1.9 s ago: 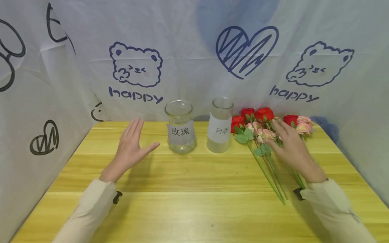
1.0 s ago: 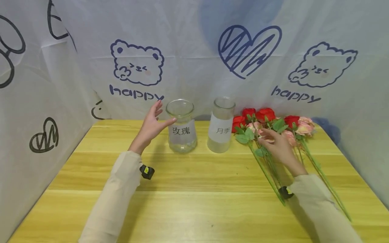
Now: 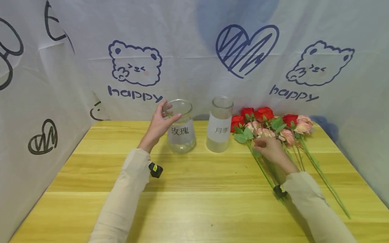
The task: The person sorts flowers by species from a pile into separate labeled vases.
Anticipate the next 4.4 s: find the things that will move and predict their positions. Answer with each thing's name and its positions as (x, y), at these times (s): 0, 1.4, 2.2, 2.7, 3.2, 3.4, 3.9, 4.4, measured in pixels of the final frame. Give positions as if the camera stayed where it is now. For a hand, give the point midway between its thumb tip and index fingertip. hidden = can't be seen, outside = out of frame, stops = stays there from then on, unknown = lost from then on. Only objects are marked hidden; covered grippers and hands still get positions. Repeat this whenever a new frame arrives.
large red rose with leaves: (250, 147) (256, 139) (272, 123) (280, 118) (280, 111) (278, 103) (268, 87) (255, 83)
right hand: (249, 143) (252, 143) (262, 126) (267, 122) (268, 112) (266, 104) (259, 89) (248, 84)

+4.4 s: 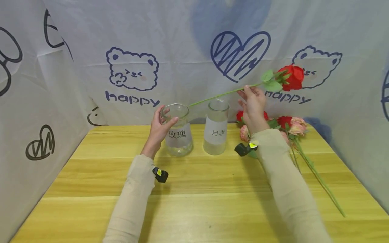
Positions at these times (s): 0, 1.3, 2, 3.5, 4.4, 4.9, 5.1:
large red rose with leaves: (249, 86) (221, 78) (200, 76) (167, 99) stops
right hand: (242, 88) (215, 80) (196, 81) (189, 88) (244, 102) (256, 127) (254, 134)

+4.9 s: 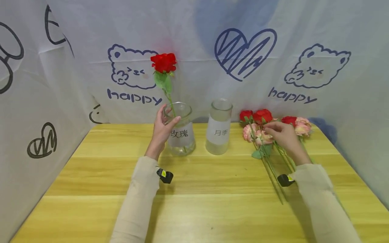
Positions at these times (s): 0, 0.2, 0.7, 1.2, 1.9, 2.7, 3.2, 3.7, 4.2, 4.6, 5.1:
small red rosebud on thin stem: (255, 140) (255, 140) (255, 140) (255, 140) (256, 142) (262, 131) (266, 125) (274, 122) (272, 115) (269, 107) (264, 97)
right hand: (260, 127) (258, 134) (255, 143) (252, 145) (252, 144) (255, 133) (256, 130) (258, 126) (258, 118) (257, 109) (255, 97)

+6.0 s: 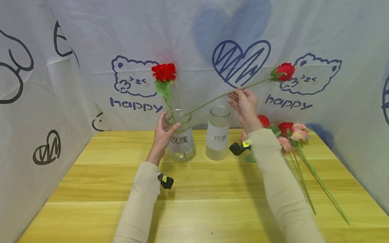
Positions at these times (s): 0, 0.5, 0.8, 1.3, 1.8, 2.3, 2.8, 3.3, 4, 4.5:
small red rosebud on thin stem: (243, 88) (232, 87) (225, 85) (201, 70) (188, 86) (185, 102) stops
right hand: (231, 91) (220, 91) (213, 90) (193, 86) (185, 97) (189, 100) (197, 97) (223, 92) (250, 114) (264, 133)

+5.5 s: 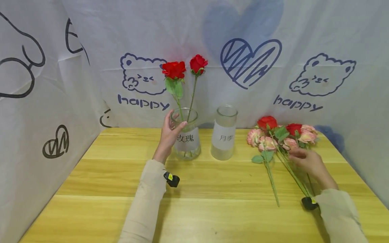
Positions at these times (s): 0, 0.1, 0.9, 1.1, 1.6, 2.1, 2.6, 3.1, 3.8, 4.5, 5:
large open red rose: (281, 149) (281, 149) (281, 150) (281, 150) (284, 142) (292, 138) (292, 138) (295, 137) (287, 132) (273, 109) (256, 89)
right hand: (282, 153) (281, 153) (278, 161) (278, 160) (278, 153) (278, 146) (278, 144) (274, 143) (267, 134) (254, 111) (236, 97)

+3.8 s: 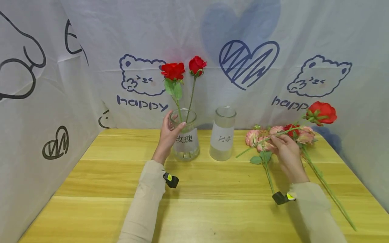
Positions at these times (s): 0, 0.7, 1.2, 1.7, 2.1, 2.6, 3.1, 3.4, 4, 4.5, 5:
large open red rose: (285, 132) (271, 109) (255, 89) (245, 82) (234, 82) (223, 81) (209, 80) (196, 83) (193, 89) (183, 108) (183, 108)
right hand: (266, 135) (252, 112) (235, 97) (224, 92) (214, 91) (204, 94) (195, 99) (189, 103) (188, 104) (189, 101) (195, 101)

